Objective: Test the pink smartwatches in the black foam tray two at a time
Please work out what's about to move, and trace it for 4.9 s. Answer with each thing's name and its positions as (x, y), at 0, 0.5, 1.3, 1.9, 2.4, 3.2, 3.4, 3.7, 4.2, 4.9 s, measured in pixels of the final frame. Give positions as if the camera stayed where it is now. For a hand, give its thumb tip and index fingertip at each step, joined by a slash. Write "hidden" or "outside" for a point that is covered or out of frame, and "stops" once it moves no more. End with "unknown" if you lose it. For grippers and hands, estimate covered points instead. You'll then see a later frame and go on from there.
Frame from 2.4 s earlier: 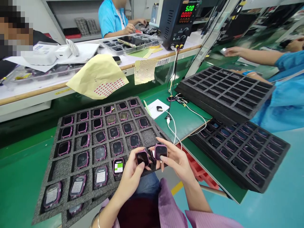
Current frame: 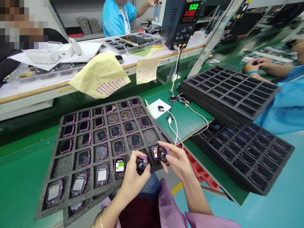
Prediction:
pink smartwatch: (141, 165) (141, 165) (139, 164) (144, 160) (145, 159) (144, 160) (144, 160) (145, 159) (144, 158) (141, 156)
pink smartwatch: (162, 153) (163, 153) (164, 155) (164, 154) (163, 154) (162, 140) (153, 134) (150, 134) (149, 135) (148, 136)
pink smartwatch: (136, 140) (136, 140) (136, 140) (136, 140) (136, 140) (136, 140) (136, 140) (136, 140) (135, 139) (142, 127)
left hand: (146, 165)/(144, 158) (145, 165)/(144, 160) (145, 164)/(143, 159) (146, 161)/(148, 149) (145, 161)/(148, 150) (147, 158)/(147, 150) (147, 158)/(147, 150) (149, 159)/(147, 149) (151, 162)/(148, 149) (148, 161)/(141, 145)
right hand: (166, 156)/(158, 143) (166, 154)/(159, 142) (167, 156)/(159, 143) (163, 156)/(159, 139) (162, 155)/(158, 139) (159, 148)/(157, 133) (151, 140)/(148, 128) (147, 138)/(142, 131) (134, 140)/(134, 138) (136, 121)/(138, 122)

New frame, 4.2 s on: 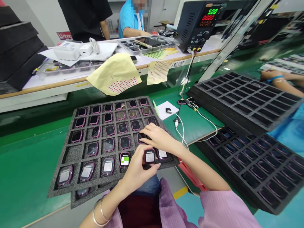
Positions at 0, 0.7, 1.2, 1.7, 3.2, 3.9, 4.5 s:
pink smartwatch: (142, 137) (150, 126) (132, 121) (126, 117) (127, 123) stops
pink smartwatch: (125, 142) (125, 142) (125, 136) (117, 124) (119, 129) stops
left hand: (157, 161)/(154, 148) (154, 159)/(148, 144) (130, 135)/(126, 136) (121, 122)/(122, 120) (121, 130)/(124, 120) (121, 131)/(124, 120) (124, 132)/(124, 121)
right hand: (141, 138)/(141, 137) (146, 119)/(147, 121) (133, 124)/(129, 112) (129, 117)/(124, 114) (129, 125)/(123, 120) (129, 125)/(124, 119) (131, 122)/(125, 117)

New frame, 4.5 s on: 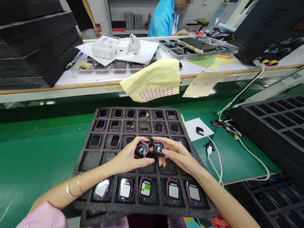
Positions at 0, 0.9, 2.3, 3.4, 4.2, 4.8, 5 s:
left hand: (150, 158)/(150, 141) (148, 153)/(151, 142) (143, 155)/(147, 147) (142, 154)/(146, 146) (147, 154)/(151, 142) (148, 155)/(149, 144) (145, 156)/(148, 147)
right hand: (162, 150)/(153, 137) (161, 150)/(155, 137) (161, 156)/(152, 144) (162, 154)/(154, 143) (162, 155)/(155, 142) (162, 154)/(155, 142) (162, 155)/(153, 144)

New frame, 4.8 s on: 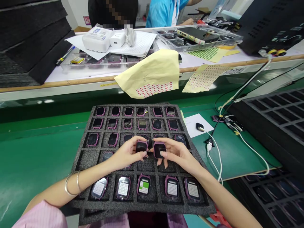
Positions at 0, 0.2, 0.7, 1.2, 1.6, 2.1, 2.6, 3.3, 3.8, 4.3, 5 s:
pink smartwatch: (160, 150) (158, 152) (158, 156) (156, 157) (156, 157) (156, 157) (157, 156) (160, 158) (157, 154) (160, 151) (164, 156)
left hand: (146, 153)/(148, 141) (143, 154)/(146, 145) (144, 156)/(147, 146) (143, 156)/(148, 148) (142, 155)/(147, 148) (142, 156)/(146, 150) (142, 154)/(145, 148) (141, 154)/(146, 146) (142, 156)/(147, 139) (143, 154)/(149, 141) (149, 150)/(149, 143)
right hand: (160, 152)/(153, 140) (160, 153)/(151, 142) (158, 156)/(149, 143) (157, 156)/(149, 144) (157, 157)/(148, 143) (156, 156)/(148, 144) (158, 155)/(149, 142) (160, 156)/(151, 142) (159, 155)/(153, 141) (160, 153)/(153, 139) (163, 162)/(156, 143)

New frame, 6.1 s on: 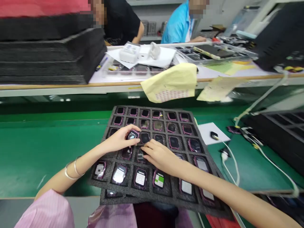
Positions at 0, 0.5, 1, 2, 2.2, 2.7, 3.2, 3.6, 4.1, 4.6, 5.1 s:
pink smartwatch: (133, 136) (98, 131) (102, 141) (137, 146) (137, 144) (136, 145) (137, 146) (135, 147) (136, 147) (141, 146) (142, 147)
pink smartwatch: (142, 154) (144, 148) (146, 141) (153, 146) (151, 145) (153, 146) (153, 146) (154, 147) (154, 149) (157, 145) (158, 146)
left hand: (140, 139)/(141, 130) (110, 136)/(103, 127) (115, 142)/(110, 128) (142, 149)/(145, 141) (142, 148)/(144, 141) (141, 149)/(144, 141) (142, 151)/(144, 143) (141, 150)/(143, 142) (142, 150)/(144, 139) (142, 149)/(146, 138) (144, 148)/(147, 140)

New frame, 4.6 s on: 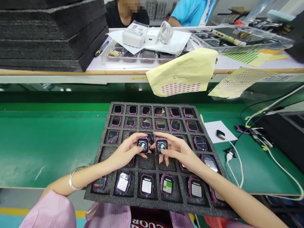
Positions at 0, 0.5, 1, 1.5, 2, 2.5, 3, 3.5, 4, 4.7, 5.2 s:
pink smartwatch: (143, 145) (143, 146) (144, 149) (146, 152) (144, 156) (143, 159) stops
pink smartwatch: (161, 146) (162, 146) (166, 152) (166, 159) (159, 160) stops
pink smartwatch: (112, 137) (112, 137) (112, 137) (112, 137) (110, 137) (107, 131) (113, 128) (119, 135) (120, 138) (115, 139) (114, 138)
pink smartwatch: (129, 162) (129, 162) (129, 162) (129, 159) (128, 156) (137, 148) (136, 144) (138, 145) (139, 145) (139, 144) (139, 143)
left hand: (144, 148)/(148, 136) (146, 147)/(149, 138) (150, 147)/(150, 141) (149, 162)/(152, 144) (112, 135)/(110, 138) (116, 129)/(118, 129) (127, 131)/(127, 117) (128, 138)/(129, 123) (128, 141)/(132, 127) (126, 141)/(129, 129) (126, 141)/(129, 130)
right hand: (161, 150)/(154, 133) (161, 147)/(154, 133) (165, 160)/(159, 141) (165, 155)/(159, 152) (130, 160)/(125, 155) (128, 149)/(129, 146) (136, 148)/(129, 135) (141, 145)/(131, 133) (142, 147)/(131, 136) (141, 144)/(133, 133) (141, 145)/(133, 133)

